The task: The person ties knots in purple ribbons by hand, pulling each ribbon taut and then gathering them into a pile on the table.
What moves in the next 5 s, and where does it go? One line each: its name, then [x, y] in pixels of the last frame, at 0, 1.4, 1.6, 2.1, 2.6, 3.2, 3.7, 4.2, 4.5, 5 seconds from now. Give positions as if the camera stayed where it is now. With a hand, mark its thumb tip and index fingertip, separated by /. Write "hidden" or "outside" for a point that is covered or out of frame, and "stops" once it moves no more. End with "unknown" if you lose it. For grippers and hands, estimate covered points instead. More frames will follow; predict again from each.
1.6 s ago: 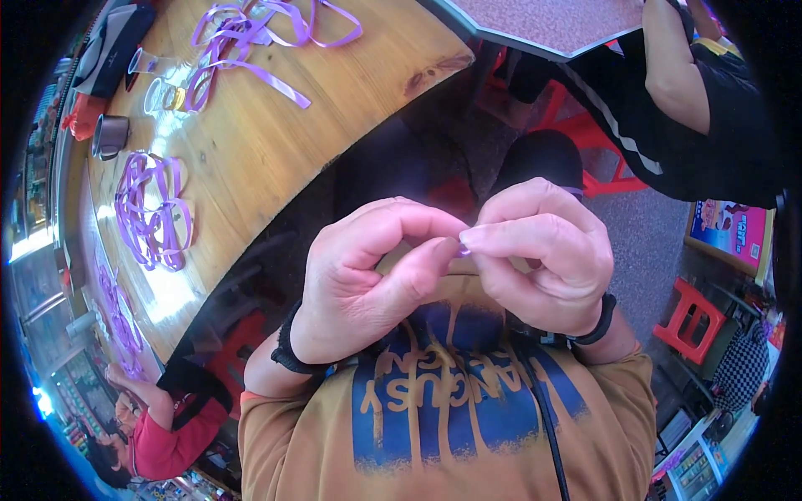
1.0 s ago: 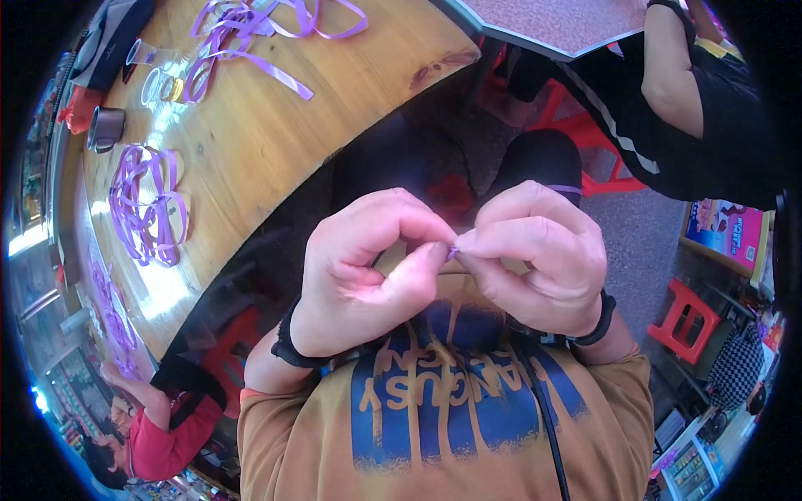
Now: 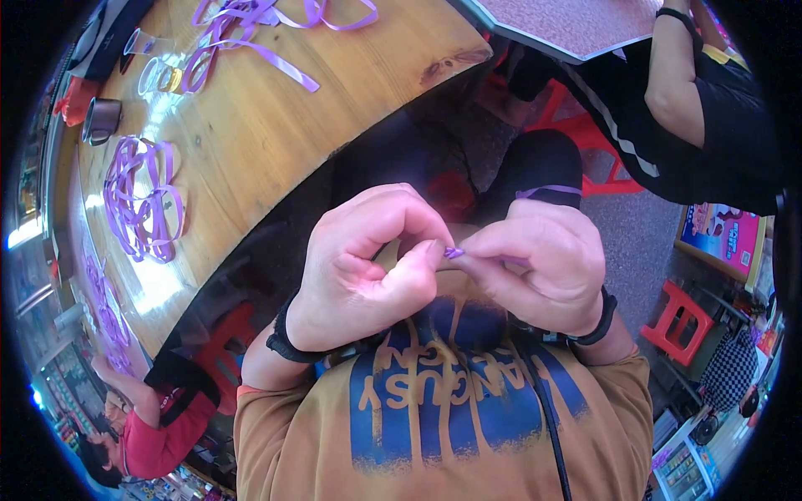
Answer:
purple ribbon with clasp: [454, 253] [441, 273] [445, 276] [390, 238] [392, 166] [351, 184] [329, 193] [374, 206] [413, 231] [416, 228]
left hand: [431, 253]/[436, 245] [408, 283]/[423, 267] [423, 278]/[428, 263] [261, 255]/[286, 265] [185, 187]/[177, 168] [480, 269]/[500, 234] [115, 265]/[125, 248] [122, 245]/[136, 224] [136, 271]/[160, 233] [144, 252]/[167, 226]
right hand: [469, 259]/[472, 246] [466, 277]/[470, 275] [466, 276]/[469, 273] [497, 243]/[492, 229] [546, 227]/[530, 211] [511, 254]/[503, 268] [658, 165]/[649, 169] [661, 175]/[656, 180] [643, 177]/[632, 183] [615, 185]/[612, 183]

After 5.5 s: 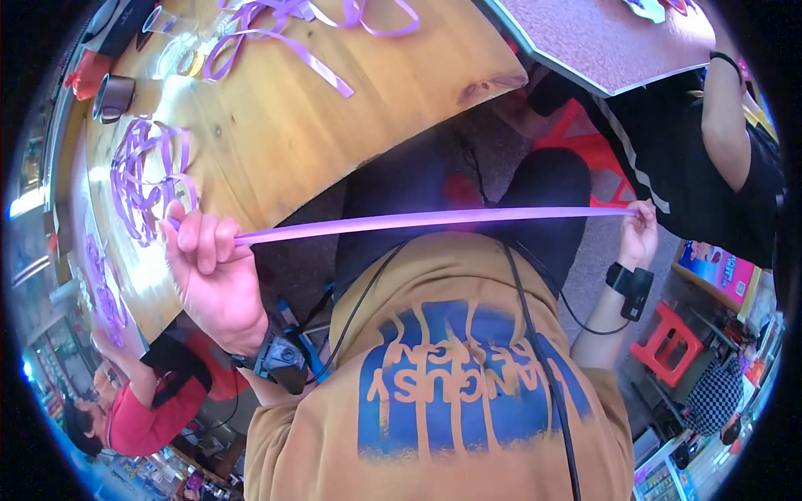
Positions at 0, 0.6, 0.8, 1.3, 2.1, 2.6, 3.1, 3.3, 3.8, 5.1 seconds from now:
purple ribbon with clasp: [432, 218] [518, 210] [533, 236] [507, 209] [493, 176] [499, 202] [484, 208] [490, 207] [470, 211] [457, 237]
left hand: [157, 228]/[170, 203] [451, 262]/[479, 227] [489, 280]/[512, 239] [488, 281]/[493, 256] [468, 265]/[497, 243] [480, 271]/[489, 240] [475, 264]/[491, 249] [472, 271]/[486, 251] [459, 275]/[476, 262] [460, 282]/[463, 253]
right hand: [653, 204]/[653, 206] [587, 227]/[576, 216] [549, 267]/[545, 253] [525, 279]/[520, 268] [503, 271]/[510, 260] [503, 267]/[511, 260] [496, 275]/[505, 262] [497, 279]/[501, 266] [488, 287]/[498, 275] [478, 285]/[467, 271]

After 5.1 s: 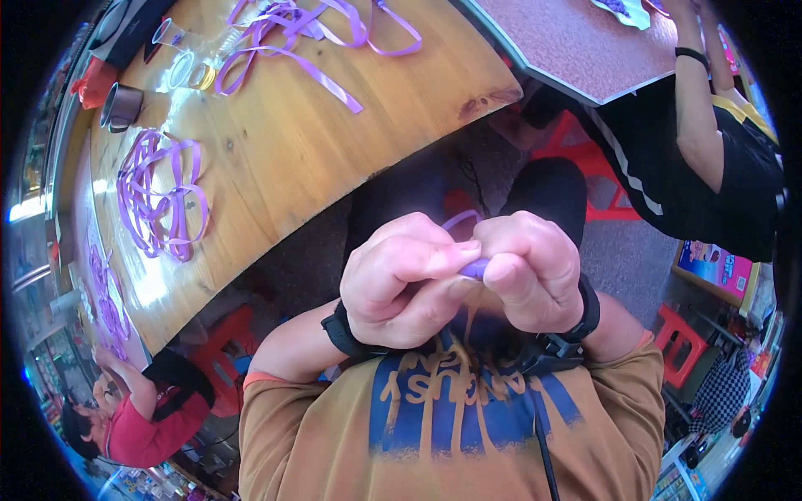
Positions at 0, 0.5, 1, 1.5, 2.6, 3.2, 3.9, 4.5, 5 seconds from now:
purple ribbon with clasp: [466, 238] [458, 250] [399, 243] [187, 200] hidden hidden hidden hidden hidden
purple ribbon with clasp: [278, 51] [278, 51] [278, 51] [278, 51] [246, 61] [260, 71] [301, 114] [358, 248] [232, 93]
left hand: [470, 281]/[473, 251] [435, 260]/[441, 238] [174, 256]/[202, 198] [80, 231]/[81, 206] [347, 113]/[340, 109] [321, 192]/[315, 170] [408, 296]/[423, 284] [151, 300]/[169, 312] [123, 344]/[127, 344]
right hand: [488, 278]/[476, 270] [482, 266]/[471, 258] [652, 218]/[623, 175] [490, 238]/[429, 101] [524, 219]/[505, 203] [474, 224]/[455, 211] [495, 231]/[475, 208] [456, 233]/[454, 219] outside

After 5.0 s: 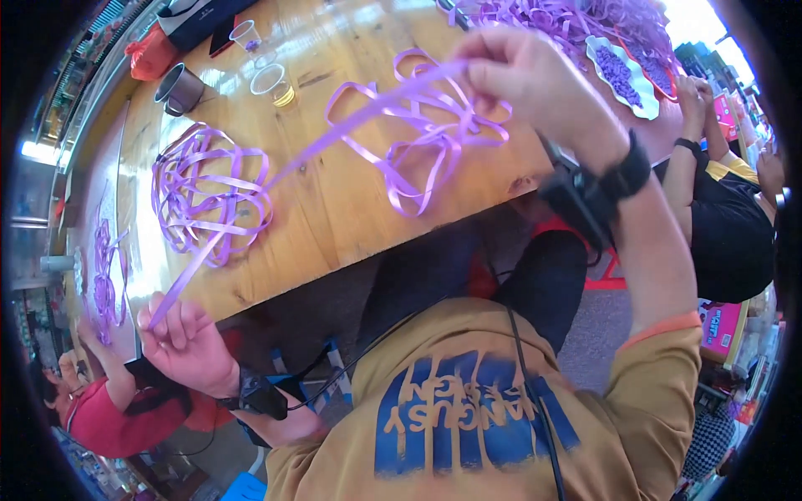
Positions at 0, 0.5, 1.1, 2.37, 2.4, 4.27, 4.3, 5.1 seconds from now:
purple ribbon with clasp: [345, 125] [301, 104] [428, 238] [556, 292] [549, 287] hidden hidden hidden
large tangled bundle of purple ribbons: [526, 15] [526, 15] [526, 15] [526, 15] [526, 15] outside outside [409, 81]
left hand: [144, 329]/[148, 330] [159, 323]/[164, 327] [168, 266]/[173, 269] [532, 278]/[536, 277] [530, 267]/[533, 267] outside outside [396, 69]/[400, 58]
right hand: [462, 74]/[451, 70] outside [640, 185]/[586, 184] [552, 294]/[537, 289] [548, 292]/[537, 287] [615, 130]/[615, 129] stops

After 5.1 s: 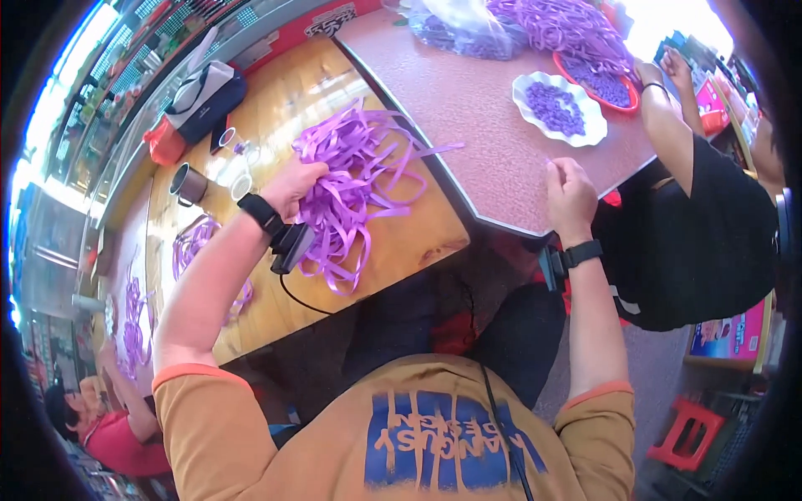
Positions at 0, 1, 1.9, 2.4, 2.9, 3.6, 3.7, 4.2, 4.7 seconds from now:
large tangled bundle of purple ribbons: [347, 175] [342, 186] [308, 180] [315, 183] [333, 195] [317, 195] stops
small pile of purple ribbon loops: [198, 250] [198, 250] [198, 250] [198, 250] [198, 250] [198, 250] [198, 265] [185, 268] [188, 274]
left hand: [332, 170]/[339, 157] [380, 126]/[371, 113] [313, 109]/[289, 87] [366, 154]/[375, 137] [345, 185]/[352, 160] [248, 292]/[241, 265] [257, 293]/[251, 264] [203, 298]/[192, 282] [258, 190]/[245, 173]

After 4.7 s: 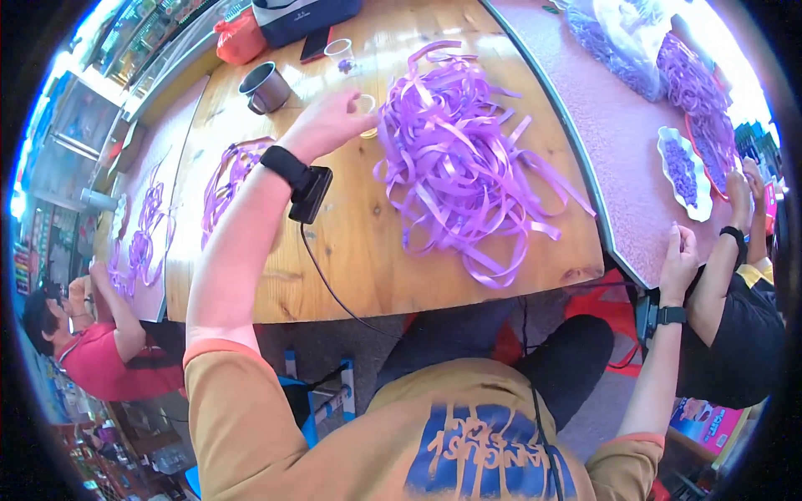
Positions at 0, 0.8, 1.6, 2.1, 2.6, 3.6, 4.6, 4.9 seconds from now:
purple ribbon with clasp: hidden hidden [617, 341] [568, 385] [541, 360] [526, 352] [538, 385] [535, 386]
clear plastic cup of yellow drink: [363, 114] [325, 123] stops
left hand: [374, 119]/[355, 93] [333, 128]/[314, 103] [344, 124]/[347, 124] [549, 392]/[567, 384] [529, 359]/[534, 348] [512, 347]/[516, 348] [538, 379]/[536, 380] [533, 388]/[532, 384]
right hand: [676, 227]/[674, 228] [676, 227]/[675, 228] [626, 340]/[619, 338] [561, 398]/[560, 390] [545, 368]/[550, 366] [527, 363]/[534, 360] [539, 394]/[549, 387] [538, 397]/[546, 393]

